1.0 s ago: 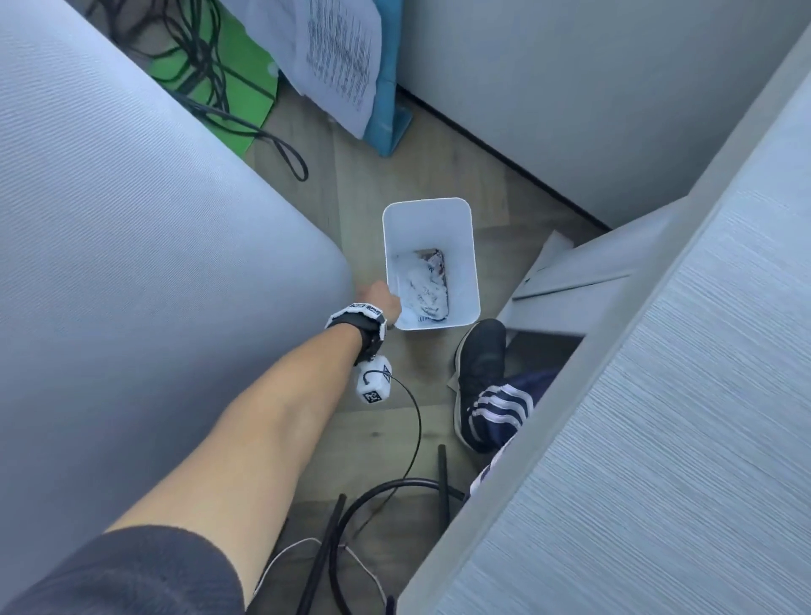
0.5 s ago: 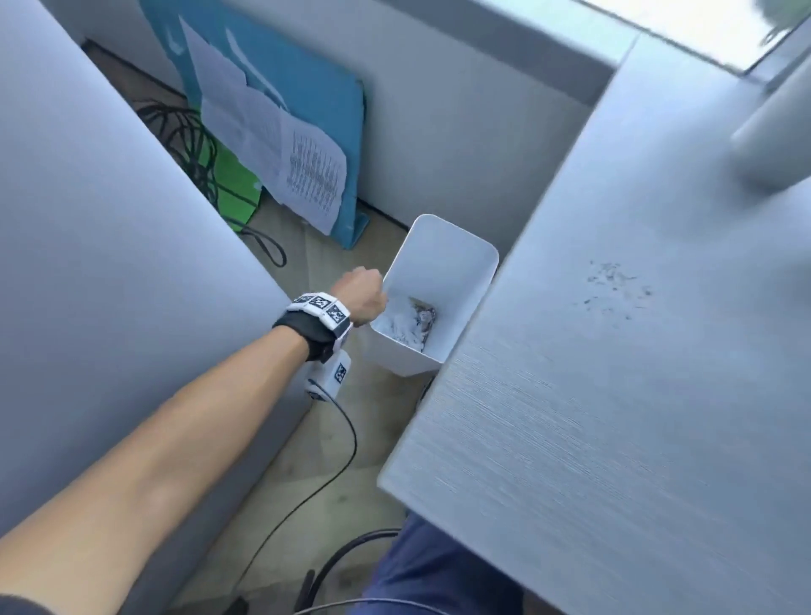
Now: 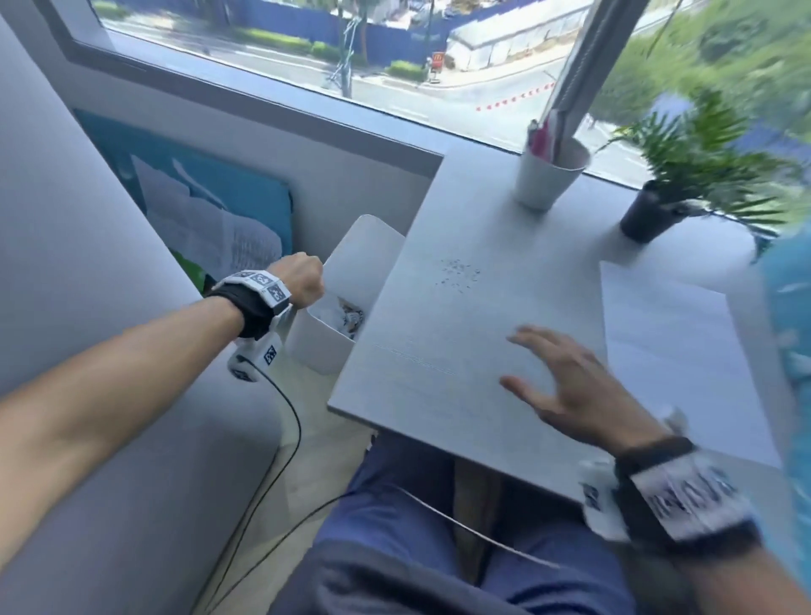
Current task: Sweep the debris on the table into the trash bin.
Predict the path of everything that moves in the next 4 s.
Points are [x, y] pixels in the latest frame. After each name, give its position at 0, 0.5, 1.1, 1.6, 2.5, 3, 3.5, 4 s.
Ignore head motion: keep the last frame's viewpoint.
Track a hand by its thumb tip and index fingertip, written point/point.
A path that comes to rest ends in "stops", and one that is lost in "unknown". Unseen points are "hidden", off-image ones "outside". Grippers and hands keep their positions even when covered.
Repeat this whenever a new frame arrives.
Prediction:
white plastic trash bin: [347, 294] [346, 307] [345, 295] [348, 288] [350, 285] [339, 292] [341, 306] [330, 303]
left hand: [312, 281]/[304, 291] [323, 289]/[317, 292] [318, 266]/[314, 275] [321, 264]/[315, 271] [324, 266]/[316, 271] [316, 266]/[307, 272] [318, 279]/[311, 286] [299, 274]/[293, 282]
right hand: [502, 381]/[507, 343] [367, 317]/[442, 282] [381, 300]/[440, 265] [426, 280]/[484, 249] [304, 325]/[349, 276] [325, 315]/[373, 271] [418, 307]/[488, 278] [403, 283]/[460, 260]

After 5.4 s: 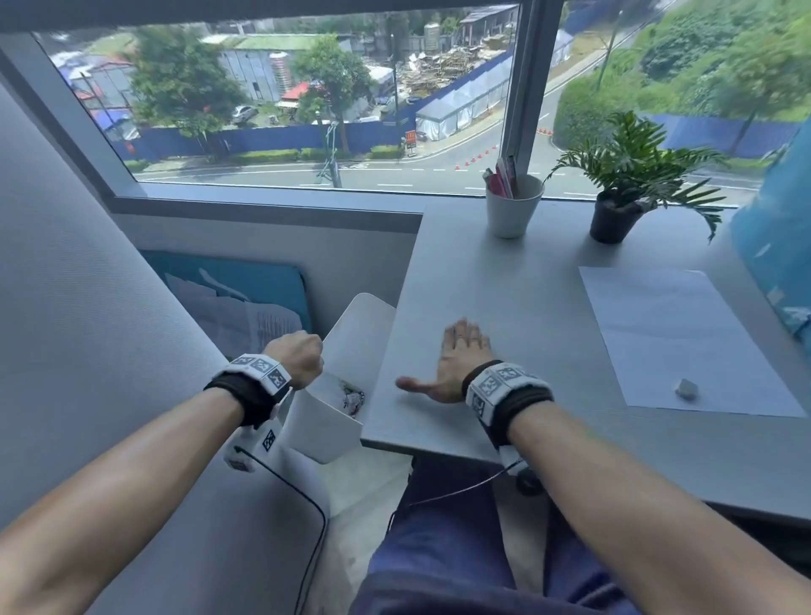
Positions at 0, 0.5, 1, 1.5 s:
white plastic trash bin: [342, 377] [344, 370] [364, 366] hidden
left hand: [313, 355]/[303, 365] [304, 353]/[299, 359] [330, 367]/[324, 373] unknown
right hand: [397, 383]/[452, 326] [423, 320]/[474, 293] [440, 349]/[488, 284] unknown

